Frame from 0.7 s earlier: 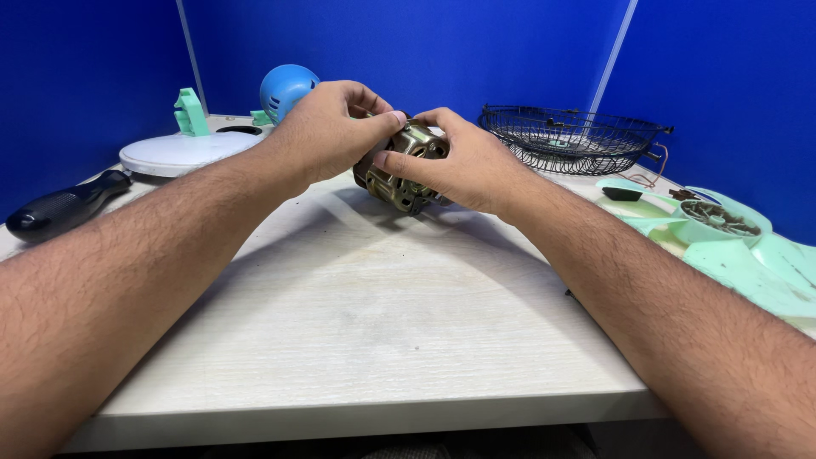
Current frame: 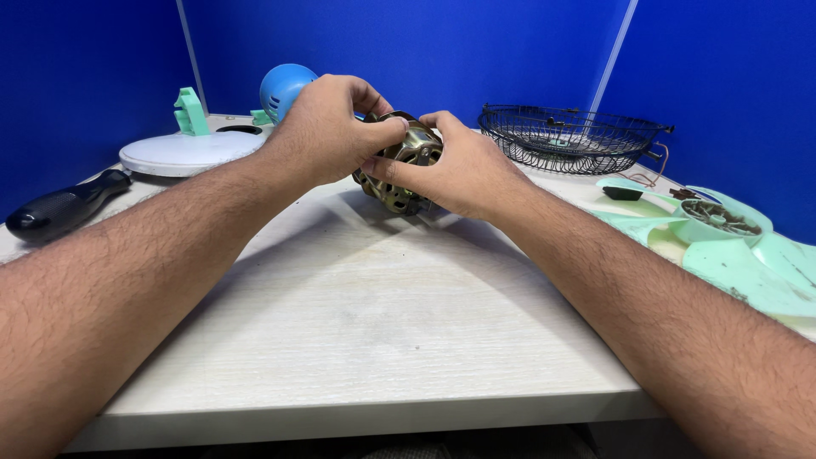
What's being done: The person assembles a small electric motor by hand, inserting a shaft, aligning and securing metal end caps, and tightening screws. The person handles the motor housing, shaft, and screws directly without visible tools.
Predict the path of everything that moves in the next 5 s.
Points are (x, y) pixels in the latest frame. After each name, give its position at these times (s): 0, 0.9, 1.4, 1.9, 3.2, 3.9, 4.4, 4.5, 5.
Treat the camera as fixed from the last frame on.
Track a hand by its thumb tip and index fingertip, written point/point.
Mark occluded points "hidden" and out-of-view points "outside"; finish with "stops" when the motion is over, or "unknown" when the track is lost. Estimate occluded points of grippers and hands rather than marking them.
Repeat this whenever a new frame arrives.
brass-colored electric motor: (402, 163) (406, 137) (411, 109) (410, 97) (404, 139) stops
curved mint green plastic bracket: hidden hidden hidden hidden (341, 157) (341, 157) (324, 160) (322, 161) (349, 165)
left hand: (393, 129)/(379, 123) (363, 77)/(379, 171) (398, 109)/(396, 144) (390, 111)/(393, 148) (400, 185)/(370, 146) (349, 208)/(342, 161) (283, 177)/(302, 156) (280, 168)/(302, 156) (280, 162)/(304, 153)
right hand: (375, 172)/(428, 135) (391, 150)/(447, 121) (401, 137)/(452, 93) (404, 137)/(457, 76) (403, 192)/(441, 78) (394, 181)/(441, 92) stops

